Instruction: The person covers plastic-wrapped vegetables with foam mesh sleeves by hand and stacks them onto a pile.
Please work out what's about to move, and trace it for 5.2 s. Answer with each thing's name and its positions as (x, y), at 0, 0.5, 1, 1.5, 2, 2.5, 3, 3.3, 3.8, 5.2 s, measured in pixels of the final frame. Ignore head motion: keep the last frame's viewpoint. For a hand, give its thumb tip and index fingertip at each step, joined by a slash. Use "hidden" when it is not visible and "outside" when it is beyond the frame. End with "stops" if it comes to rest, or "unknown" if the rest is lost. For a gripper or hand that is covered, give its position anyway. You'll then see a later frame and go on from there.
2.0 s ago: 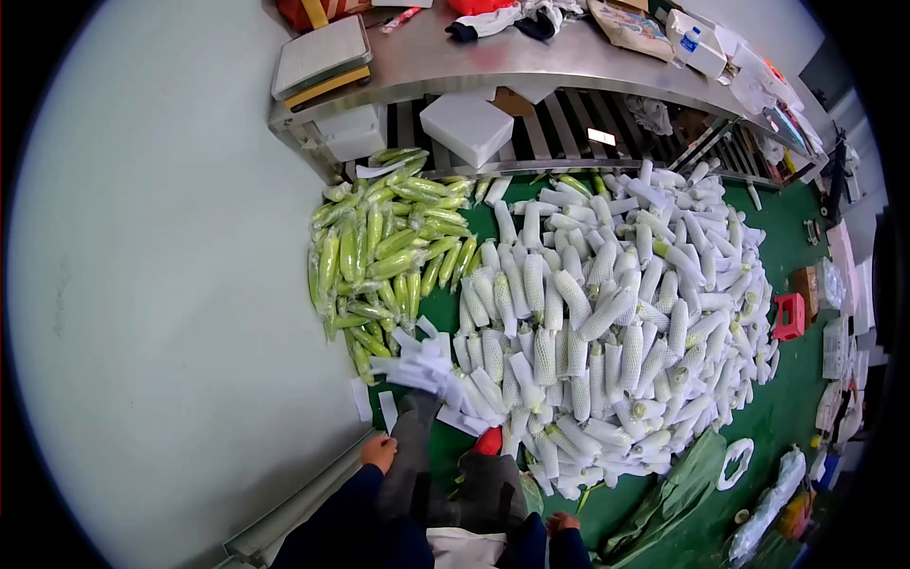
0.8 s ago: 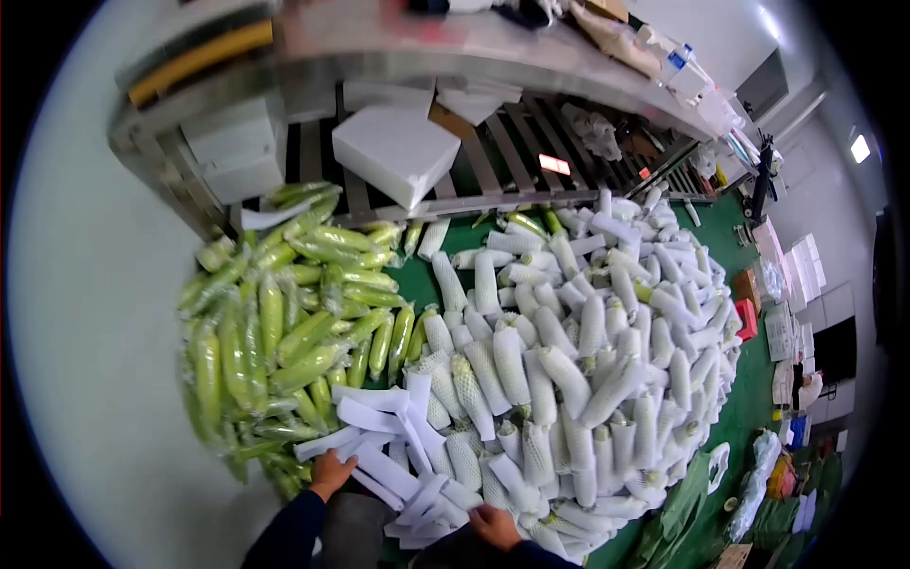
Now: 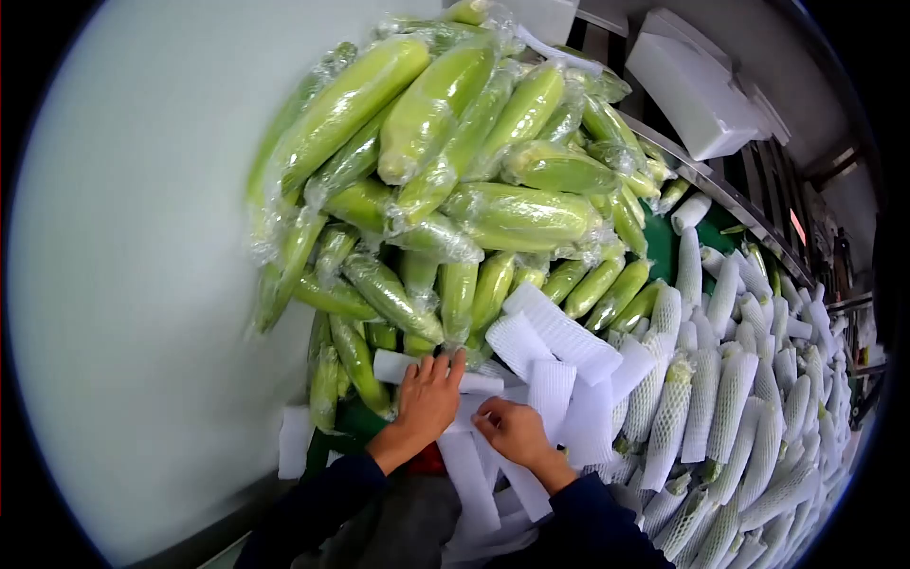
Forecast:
plastic-wrapped corn cob: (434, 108) (434, 108) (434, 108) (434, 108) (502, 263) (455, 415) (447, 410) (463, 445) (793, 340) (729, 317)
white foam mesh sleeve: (435, 374) (484, 421) (480, 451) (445, 259) (549, 465) (453, 437) (444, 413) (467, 441) (796, 338) (729, 317)
white foam mesh sleeve: hidden hidden hidden hidden hidden hidden hidden (563, 322) (563, 322) (491, 402)
left hand: (461, 386)/(458, 356) (500, 343)/(513, 347) (506, 258)/(485, 266) (374, 201)/(385, 211) (414, 247)/(466, 280) (426, 375)/(450, 383) (431, 377)/(434, 391) (443, 376)/(443, 379) (481, 401)/(479, 401) (488, 328)/(479, 323)
right hand: (476, 424)/(484, 411) (579, 325)/(549, 332) (706, 229)/(632, 284) (408, 155)/(411, 176) (616, 256)/(546, 219) (485, 389)/(472, 413) (462, 375)/(458, 402) (470, 402)/(451, 409) (811, 323)/(803, 332) (535, 320)/(501, 320)

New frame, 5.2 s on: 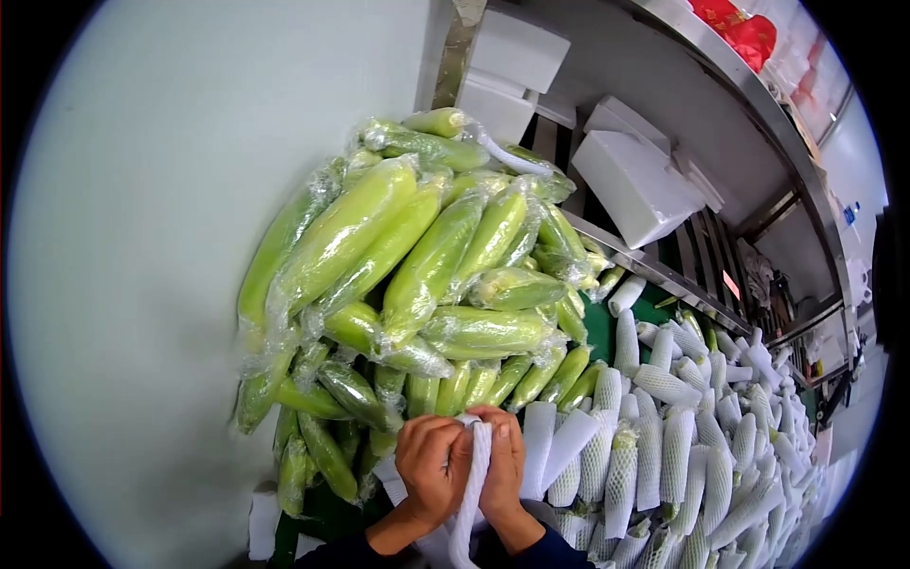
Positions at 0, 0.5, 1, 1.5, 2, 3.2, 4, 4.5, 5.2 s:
plastic-wrapped corn cob: (515, 289) (515, 289) (550, 292) (447, 486) (541, 505) hidden hidden hidden hidden
white foam mesh sleeve: (471, 488) (525, 430) (618, 378) (446, 492) (546, 506) hidden hidden hidden hidden
plastic-wrapped corn cob: (488, 331) (488, 331) (488, 331) (488, 331) (488, 331) (488, 331) (488, 331) (470, 326) (504, 405)
white foam mesh sleeve: hidden hidden hidden hidden hidden (489, 498) (506, 485) (574, 333) (544, 476)
left hand: (469, 433)/(461, 430) (522, 382)/(520, 398) (578, 327)/(567, 336) (444, 450)/(444, 455) (451, 454)/(442, 438) (497, 435)/(487, 424) (539, 408)/(516, 423) (539, 331)/(530, 311) (499, 423)/(506, 399)
right hand: (507, 424)/(476, 424) (572, 338)/(547, 338) (605, 277)/(572, 299) (486, 459)/(457, 469) (510, 474)/(516, 471) (515, 422)/(495, 414) (548, 407)/(516, 416) (581, 313)/(566, 311) (593, 424)/(562, 423)

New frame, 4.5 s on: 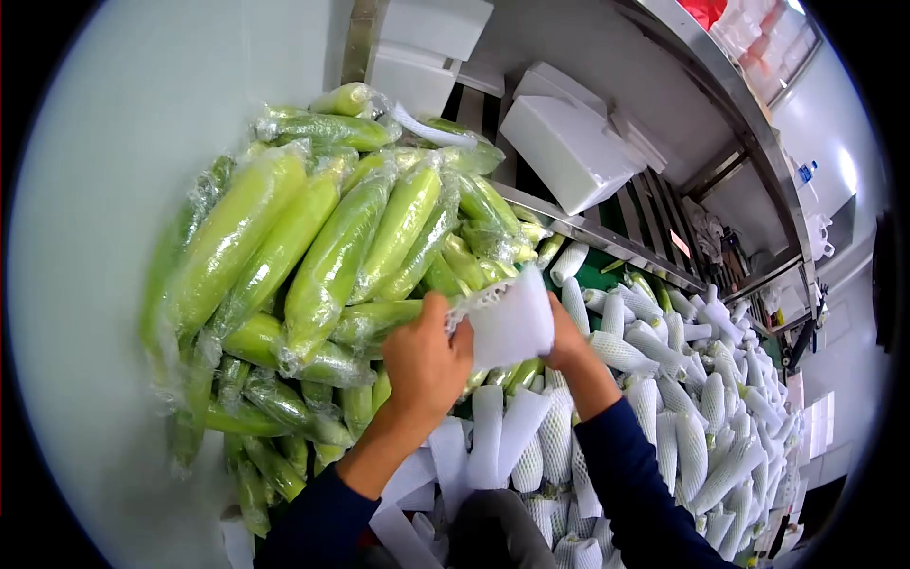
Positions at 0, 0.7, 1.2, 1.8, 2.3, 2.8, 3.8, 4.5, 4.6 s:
plastic-wrapped corn cob: (391, 321) (440, 404) (424, 487) (499, 534) (729, 503) (691, 506) hidden hidden hidden
white foam mesh sleeve: (506, 319) (492, 482) (428, 492) (500, 534) (728, 504) (690, 506) hidden hidden hidden
left hand: (464, 322)/(451, 301) (431, 432)/(436, 403) (390, 462)/(400, 475) (443, 489)/(438, 481) (471, 532)/(457, 508) (493, 542)/(480, 530) (527, 486)/(522, 464) (507, 491)/(489, 478) (504, 493)/(486, 479)
right hand: (513, 295)/(497, 294) (541, 419)/(506, 419) (421, 451)/(412, 460) (488, 488)/(460, 487) (743, 510)/(730, 501) (708, 510)/(726, 497) (529, 471)/(508, 459) (501, 477)/(486, 473) (497, 479)/(484, 472)

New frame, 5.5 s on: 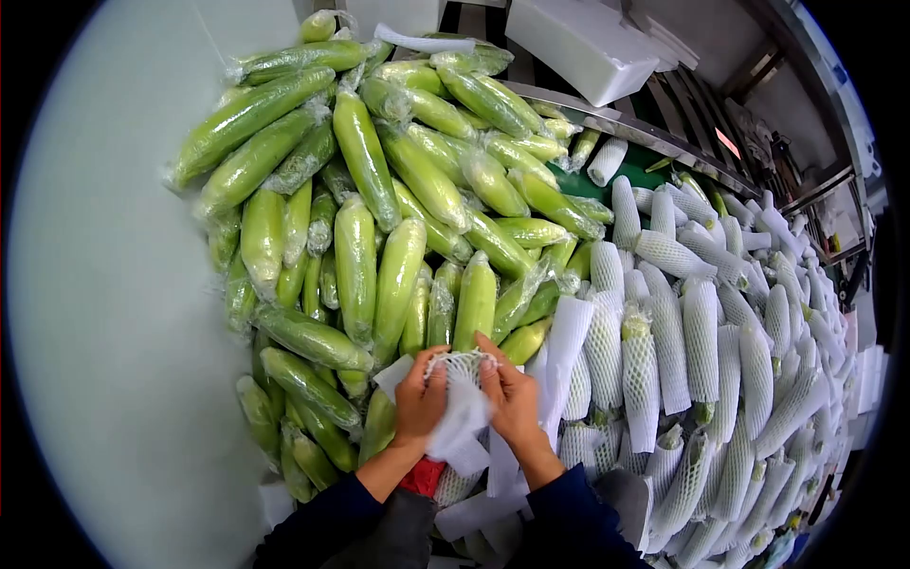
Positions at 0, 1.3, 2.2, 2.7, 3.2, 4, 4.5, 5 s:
plastic-wrapped corn cob: (475, 306) (388, 409) (473, 452) (812, 417) hidden hidden hidden hidden
white foam mesh sleeve: (459, 405) (388, 413) (523, 467) (810, 417) hidden hidden hidden hidden
plastic-wrapped corn cob: (441, 310) (441, 310) (441, 310) (441, 310) (441, 310) (441, 310) (441, 310) (443, 353)
white foam mesh sleeve: (487, 420) (487, 420) (487, 420) (487, 420) (487, 420) (512, 486) (442, 505) (473, 462)
left hand: (442, 364)/(443, 353) (365, 363)/(385, 375) (455, 396)/(453, 394) (428, 407)/(421, 396) (449, 412)/(437, 405) (436, 405)/(450, 402) (438, 454)/(456, 444) (432, 425)/(425, 429)
right hand: (482, 362)/(477, 348) (429, 372)/(408, 394) (473, 409)/(446, 400) (845, 377)/(862, 372) (686, 431)/(687, 412) (506, 388)/(496, 420) (475, 447)/(451, 445) (472, 411)/(459, 397)

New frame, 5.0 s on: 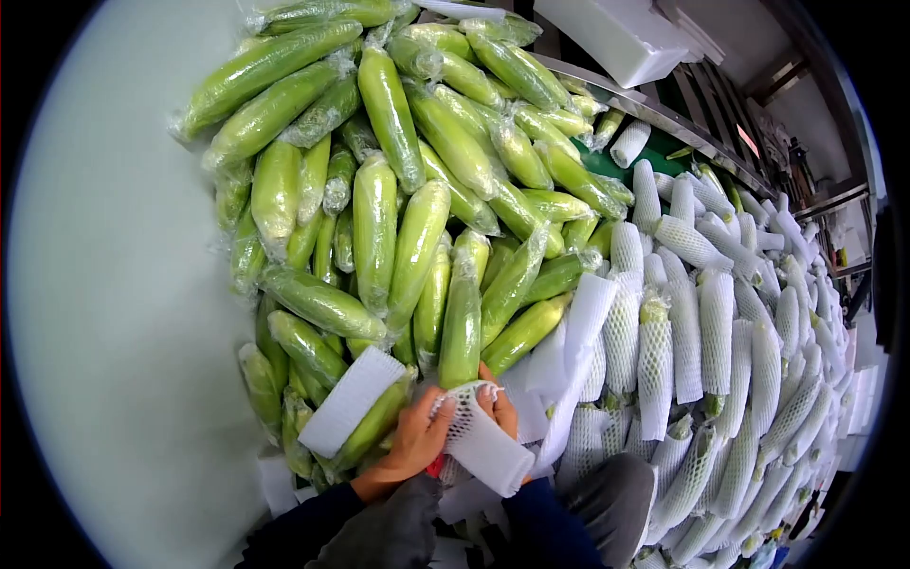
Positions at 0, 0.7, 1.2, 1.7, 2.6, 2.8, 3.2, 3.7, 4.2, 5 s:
plastic-wrapped corn cob: (461, 324) (472, 312) (510, 264) (476, 323) (482, 414) (550, 385) (834, 354) hidden hidden hidden
white foam mesh sleeve: (483, 441) (470, 426) (510, 266) (472, 324) (469, 406) (533, 380) (830, 353) hidden hidden hidden
white foam mesh sleeve: hidden hidden hidden hidden hidden hidden (596, 406) (596, 406) (543, 442) (403, 420)
left hand: (446, 400)/(438, 405) (429, 333)/(443, 337) (486, 219)/(495, 231) (440, 308)/(444, 325) (529, 395)/(524, 378) (539, 391)/(537, 363) (512, 418)/(512, 402) (518, 430)/(509, 420) (505, 364)/(507, 334) (406, 381)/(414, 368)
right hand: (488, 387)/(475, 372) (501, 346)/(491, 319) (545, 241)/(517, 243) (485, 325)/(471, 345) (536, 377)/(500, 368) (564, 399)/(539, 378) (841, 391)/(845, 397) (630, 405)/(645, 389) (565, 385)/(545, 379) (429, 328)/(412, 335)

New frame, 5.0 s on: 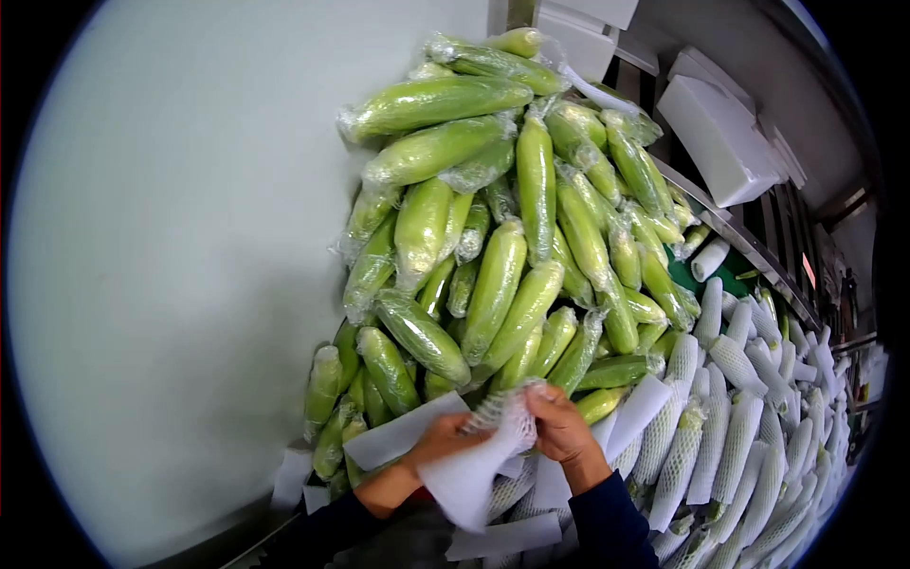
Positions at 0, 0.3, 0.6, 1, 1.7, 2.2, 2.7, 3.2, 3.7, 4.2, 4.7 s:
plastic-wrapped corn cob: (422, 336) (396, 330) (443, 422) (472, 487) (651, 511) (784, 404) stops
white foam mesh sleeve: (476, 462) (389, 338) (451, 474) (469, 499) (656, 511) (783, 403) stops
plastic-wrapped corn cob: (387, 370) (387, 370) (387, 370) (387, 370) (387, 370) (387, 370) (387, 370) (387, 370) (387, 370) (373, 359) (412, 438)
white foam mesh sleeve: (401, 432) (401, 432) (401, 432) (401, 432) (401, 432) (420, 442) (440, 452) (445, 470) (519, 486) (377, 382) (410, 433)
left hand: (486, 429)/(492, 419) (398, 325)/(389, 321) (447, 430)/(444, 405) (472, 446)/(477, 446) (490, 425)/(490, 407) (481, 445)/(479, 434) (470, 448)/(469, 432) (447, 477)/(440, 468) (515, 432)/(512, 437) (368, 368)/(355, 351) (388, 418)/(400, 419)
right hand: (528, 391)/(509, 392) (421, 312)/(431, 329) (476, 423)/(472, 431) (512, 468)/(498, 473) (698, 446)/(676, 436) (783, 411)/(804, 404) (524, 453)/(538, 438) (456, 451)/(466, 434) (535, 417)/(541, 407) (415, 351)/(401, 352) (431, 410)/(424, 430)

